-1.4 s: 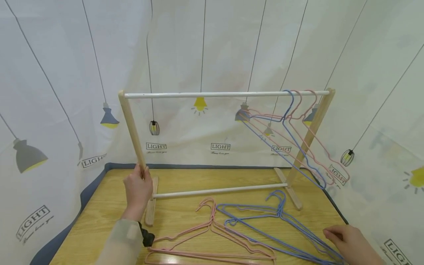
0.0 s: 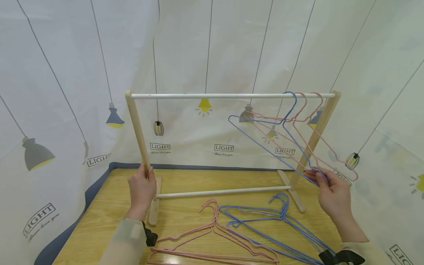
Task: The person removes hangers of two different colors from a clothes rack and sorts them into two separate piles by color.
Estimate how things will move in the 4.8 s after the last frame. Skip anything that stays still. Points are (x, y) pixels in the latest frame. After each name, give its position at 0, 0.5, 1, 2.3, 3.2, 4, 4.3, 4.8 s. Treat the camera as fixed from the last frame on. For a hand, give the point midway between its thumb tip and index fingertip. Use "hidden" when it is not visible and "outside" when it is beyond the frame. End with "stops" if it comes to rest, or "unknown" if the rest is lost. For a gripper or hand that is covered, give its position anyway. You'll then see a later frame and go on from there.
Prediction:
blue wire hanger: (278, 139) (290, 136) (276, 162) (279, 232) hidden hidden hidden hidden
pink wire hanger: (294, 138) (294, 138) (294, 138) (294, 138) (292, 137) (291, 137) (298, 129) (259, 173)
right hand: (309, 168) (320, 165) (318, 189) (327, 234) (329, 169) (322, 164) (327, 162) (302, 194)

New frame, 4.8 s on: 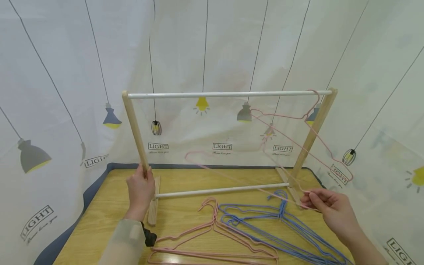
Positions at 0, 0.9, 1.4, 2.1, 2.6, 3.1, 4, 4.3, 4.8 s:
pink wire hanger: (257, 171) (214, 242) (215, 243) hidden hidden hidden hidden hidden hidden
pink wire hanger: (303, 135) (303, 135) (303, 135) (302, 134) (301, 135) (297, 136) (292, 131) (267, 152) (236, 196)
right hand: (301, 191) (260, 234) (288, 198) (340, 158) (334, 154) (328, 159) (332, 158) (314, 171) (283, 202)

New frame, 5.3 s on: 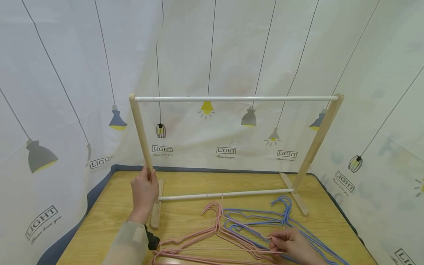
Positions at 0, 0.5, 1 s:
pink wire hanger: (221, 236) (218, 243) (218, 245)
right hand: (267, 234) (263, 243) (263, 238)

